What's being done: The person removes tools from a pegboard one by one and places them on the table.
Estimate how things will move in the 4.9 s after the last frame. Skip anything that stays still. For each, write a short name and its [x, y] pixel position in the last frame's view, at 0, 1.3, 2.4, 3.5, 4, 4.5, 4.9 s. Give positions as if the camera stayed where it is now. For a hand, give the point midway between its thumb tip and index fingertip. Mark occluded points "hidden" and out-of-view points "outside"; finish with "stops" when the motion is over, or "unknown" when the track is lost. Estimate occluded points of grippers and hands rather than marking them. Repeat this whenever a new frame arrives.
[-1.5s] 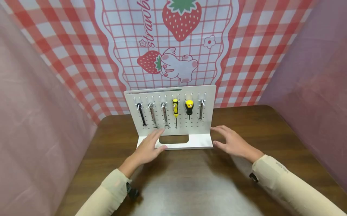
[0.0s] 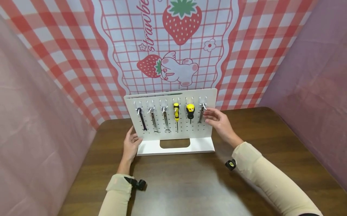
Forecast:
small silver wrench: [202, 115] [208, 119] [214, 123] [221, 134] [222, 137] stops
right hand: [208, 114] [209, 118] [216, 123] [223, 133] [223, 136] stops

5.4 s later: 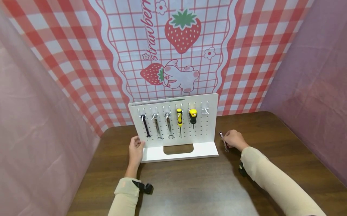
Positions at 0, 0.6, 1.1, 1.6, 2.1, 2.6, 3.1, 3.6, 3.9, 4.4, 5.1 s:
stubby black and yellow screwdriver: [193, 118] [193, 118] [193, 118] [193, 118] [194, 119] [195, 120] [196, 122] [198, 124] [207, 126] [226, 130] [232, 137]
right hand: [226, 139] [218, 126] [204, 122] [197, 121] [196, 121] [198, 123] [199, 126] [201, 127] [210, 127] [229, 129] [234, 138]

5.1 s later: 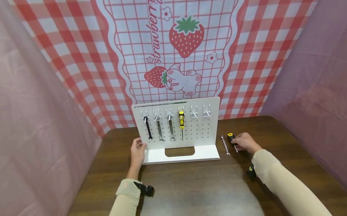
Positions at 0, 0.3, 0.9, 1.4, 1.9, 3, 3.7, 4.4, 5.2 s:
long yellow and black screwdriver: [182, 124] [182, 124] [182, 124] [182, 124] [182, 124] [182, 124] [183, 127] [182, 129] [195, 130]
right hand: [235, 141] [234, 141] [236, 139] [234, 128] [211, 129] [186, 126] [184, 127] [184, 131] [197, 130]

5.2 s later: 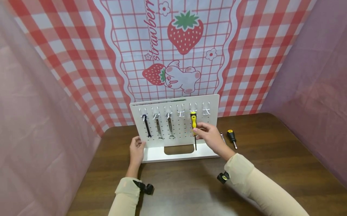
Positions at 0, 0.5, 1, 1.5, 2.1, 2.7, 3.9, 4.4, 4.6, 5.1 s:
long yellow and black screwdriver: [195, 128] [215, 128] [232, 128] [243, 134] [242, 139] [244, 138] stops
right hand: [196, 128] [216, 128] [233, 127] [243, 131] [242, 137] [245, 136] [198, 132] [176, 126] [173, 128] [170, 131]

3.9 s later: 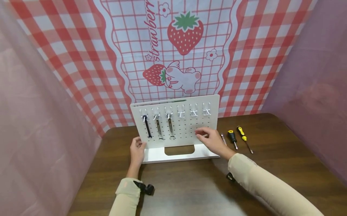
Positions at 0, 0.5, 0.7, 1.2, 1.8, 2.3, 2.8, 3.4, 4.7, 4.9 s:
large silver wrench: [170, 127] [170, 127] [169, 127] [168, 131] [169, 135] [171, 137] [170, 139] [184, 141] [250, 134] [252, 136]
right hand: [198, 132] [176, 127] [174, 128] [171, 131] [171, 136] [174, 138] [173, 140] [187, 142] [251, 132] [253, 135]

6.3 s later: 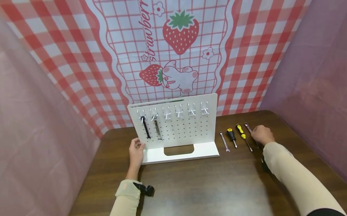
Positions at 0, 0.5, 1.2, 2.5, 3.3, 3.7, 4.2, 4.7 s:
right hand: [257, 135] [256, 134] [230, 121] [196, 128] [176, 127] [168, 127] [161, 129] [159, 133]

